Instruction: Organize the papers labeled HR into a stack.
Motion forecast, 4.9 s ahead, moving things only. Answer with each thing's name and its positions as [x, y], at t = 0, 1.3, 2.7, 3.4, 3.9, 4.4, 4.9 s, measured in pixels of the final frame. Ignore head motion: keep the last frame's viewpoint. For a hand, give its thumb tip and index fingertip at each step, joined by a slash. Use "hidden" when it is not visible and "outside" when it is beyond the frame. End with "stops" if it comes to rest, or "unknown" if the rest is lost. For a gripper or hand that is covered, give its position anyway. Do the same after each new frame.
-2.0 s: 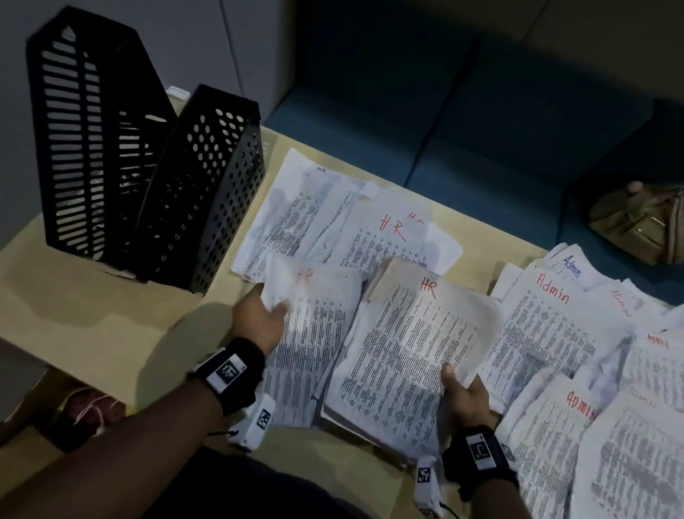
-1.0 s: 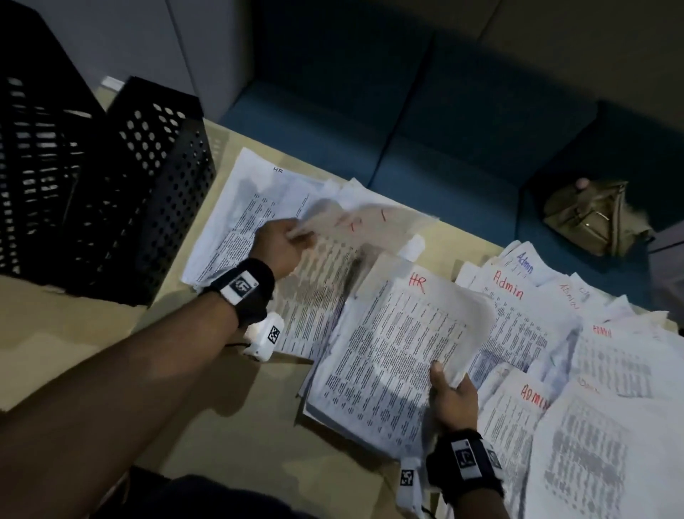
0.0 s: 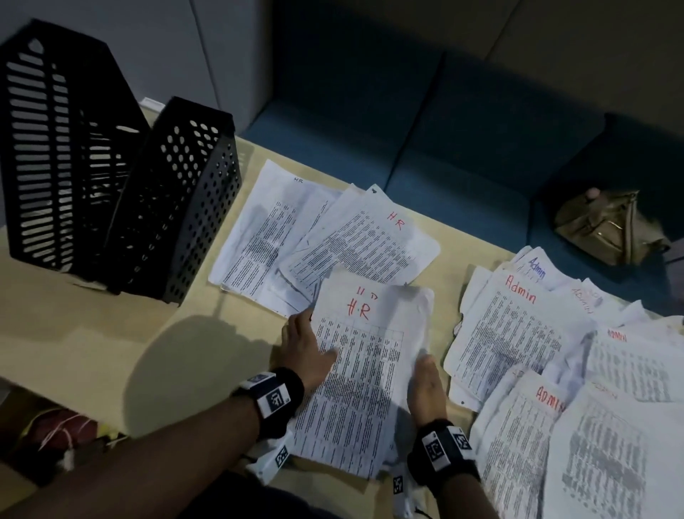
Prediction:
stack of HR papers: [358, 375] [334, 410] [389, 369] [372, 406] [356, 347] [346, 368] [347, 395]
printed sheets marked HR: [358, 246] [358, 246] [357, 253] [375, 274] [353, 325] hidden hidden
left hand: [337, 348]/[311, 310] [343, 317]/[351, 316] [321, 275]/[308, 251] [328, 295]/[319, 274] [316, 362]/[320, 327] [319, 311]/[317, 280] [323, 348]/[338, 302]
right hand: [418, 352]/[412, 352] [387, 331]/[392, 317] [438, 369]/[430, 390] [422, 348]/[422, 349] [394, 349]/[404, 343] [375, 373]/[385, 370] [403, 345]/[430, 322]

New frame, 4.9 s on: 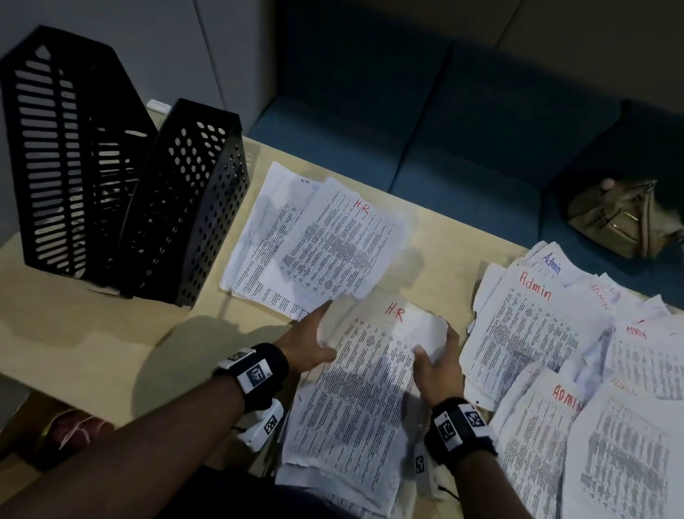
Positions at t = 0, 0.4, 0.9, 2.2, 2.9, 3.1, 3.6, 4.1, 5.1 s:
stack of HR papers: [361, 396] [359, 398] [355, 401] [355, 404] [352, 405] [352, 403] [399, 327] [412, 326] [403, 334]
fanned sheets marked HR: [318, 244] [318, 244] [318, 244] [318, 244] [318, 244] [318, 244] [316, 243] [321, 258] [319, 257]
left hand: [336, 350]/[349, 303] [347, 326]/[376, 286] [343, 324]/[374, 297] [354, 314]/[376, 296] [342, 342]/[336, 303] [338, 361]/[338, 351] [306, 279]/[277, 253] [307, 294]/[277, 262] [292, 267]/[279, 267]
right hand: [416, 345]/[443, 322] [429, 327]/[461, 305] [423, 327]/[426, 315] [419, 326]/[427, 311] [407, 343]/[431, 331] [399, 365]/[413, 356] [437, 342]/[442, 344] [449, 339]/[453, 348] [441, 341]/[444, 351]

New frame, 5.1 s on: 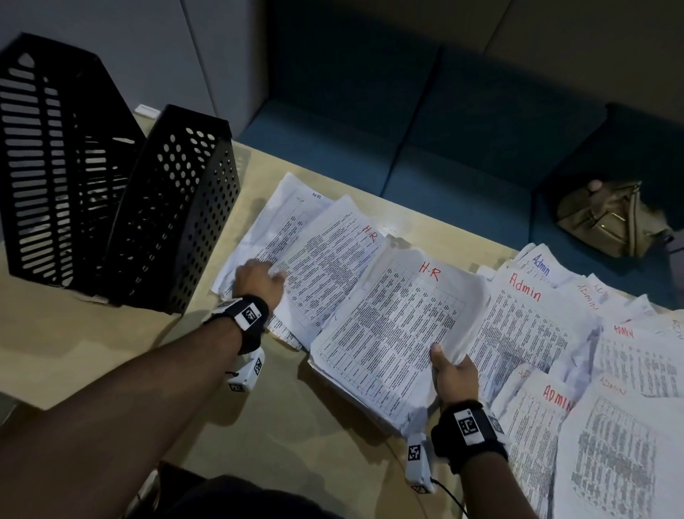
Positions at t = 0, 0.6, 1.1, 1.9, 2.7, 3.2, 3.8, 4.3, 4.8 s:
stack of HR papers: [395, 337] [394, 344] [393, 348] [372, 371] [354, 357] [352, 356] [347, 369] [351, 367] [345, 367]
fanned sheets marked HR: [310, 262] [311, 267] [316, 274] [397, 226] [365, 330] hidden hidden hidden hidden
left hand: [283, 272]/[271, 272] [276, 272]/[252, 257] [281, 272]/[267, 263] [334, 232]/[321, 214] [313, 328]/[299, 310] [310, 327]/[296, 303] [317, 325]/[306, 307] [321, 306]/[298, 284] [317, 304]/[309, 288]
right hand: [433, 344]/[436, 354] [430, 350]/[435, 357] [427, 355]/[434, 363] [417, 347]/[424, 351] [398, 343]/[391, 337] [398, 346]/[394, 341] [382, 352]/[382, 345] [398, 366]/[396, 367] [395, 340]/[389, 336]

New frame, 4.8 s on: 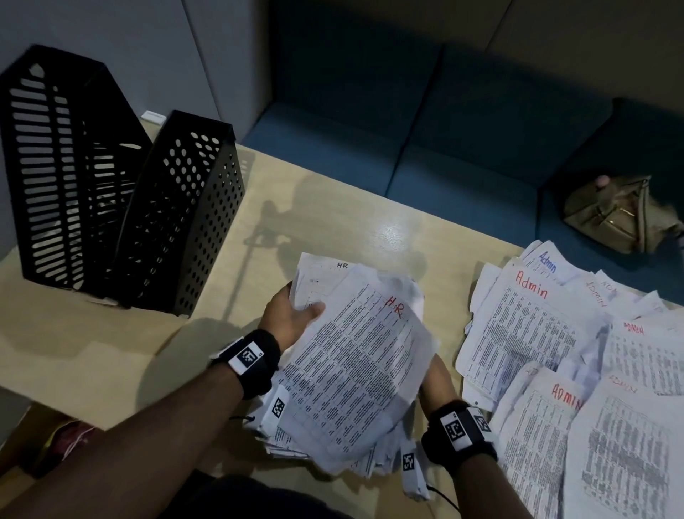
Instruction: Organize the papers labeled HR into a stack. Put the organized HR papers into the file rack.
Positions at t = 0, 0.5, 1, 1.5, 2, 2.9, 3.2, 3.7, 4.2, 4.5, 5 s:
stack of HR papers: [351, 366] [353, 383] [351, 382] [341, 380] [346, 385] [336, 402] [334, 399] [330, 406] [336, 402] [376, 310] [381, 305]
left hand: [322, 304]/[314, 288] [330, 309]/[313, 259] [336, 316]/[301, 268] [309, 313]/[301, 274] [333, 308]/[351, 270] [347, 299]/[343, 298] [340, 307]/[350, 293] [334, 314]/[326, 303] [332, 336]/[323, 320] [351, 261]/[350, 246] [335, 282]/[337, 256]
right hand: [399, 339]/[394, 335] [405, 363]/[404, 361] [451, 320]/[408, 319] [388, 348]/[401, 323] [399, 324]/[434, 292] [392, 316]/[390, 309] [396, 322]/[392, 301] [392, 335]/[402, 320] [388, 348]/[411, 336] [421, 275]/[442, 274] [434, 296]/[475, 262]

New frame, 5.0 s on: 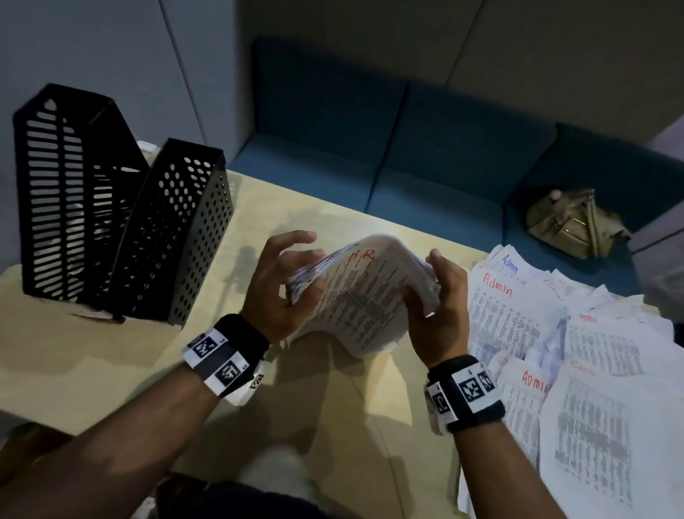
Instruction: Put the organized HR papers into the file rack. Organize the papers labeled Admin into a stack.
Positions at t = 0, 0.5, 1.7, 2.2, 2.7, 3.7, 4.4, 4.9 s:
stack of HR papers: [361, 294] [366, 291] [145, 165] [190, 189] [174, 175] [238, 213] stops
stack of Admin papers: [596, 439] [596, 439] [596, 439] [596, 439] [596, 439] [596, 439] [552, 445] [550, 458]
faintly printed Admin sheets: hidden hidden hidden hidden hidden hidden [678, 458] [658, 447]
left hand: [321, 275]/[321, 252] [330, 273]/[320, 243] [38, 217]/[35, 190] [127, 239]/[118, 210] [163, 257]/[110, 228] [429, 353]/[447, 353] [533, 425]/[519, 392] [510, 422]/[502, 407]
right hand: [407, 287]/[438, 253] [389, 292]/[411, 271] [127, 255]/[128, 232] [147, 217]/[132, 209] [122, 222]/[131, 222] [525, 372]/[525, 360] [591, 449]/[605, 429] [657, 454]/[675, 451]

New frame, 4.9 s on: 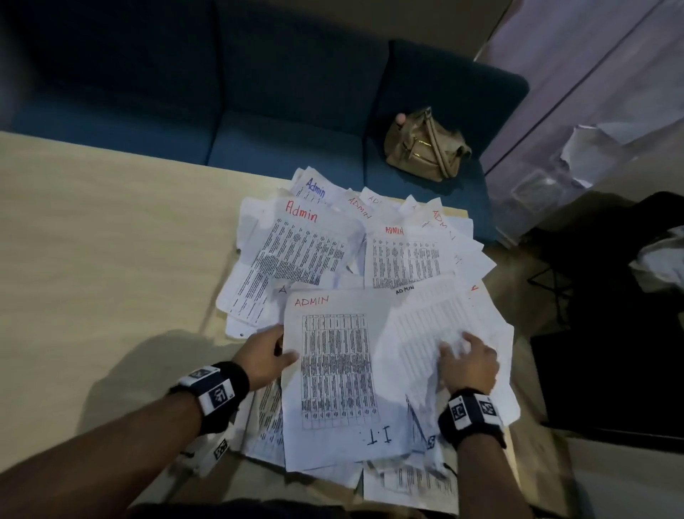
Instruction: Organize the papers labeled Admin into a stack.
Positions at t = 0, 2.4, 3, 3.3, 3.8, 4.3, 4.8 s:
stack of Admin papers: [338, 375] [265, 331] [268, 350] [253, 346] [250, 351] [278, 358] [242, 400]
faintly printed Admin sheets: [440, 337] [399, 209] [276, 346] hidden hidden hidden hidden
sheets marked ADMIN in red: [267, 417] hidden hidden [336, 349] [401, 330] [286, 345] hidden
left hand: [298, 350]/[298, 337] [228, 302]/[232, 294] [257, 313]/[251, 294] [224, 311]/[219, 292] [222, 315]/[219, 301] [244, 322]/[248, 314] [225, 330]/[234, 294]
right hand: [442, 344]/[460, 336] [470, 214]/[457, 240] [330, 310]/[329, 319] [352, 340]/[380, 328] [459, 300]/[458, 307] [344, 299]/[346, 301] [288, 304]/[299, 271]

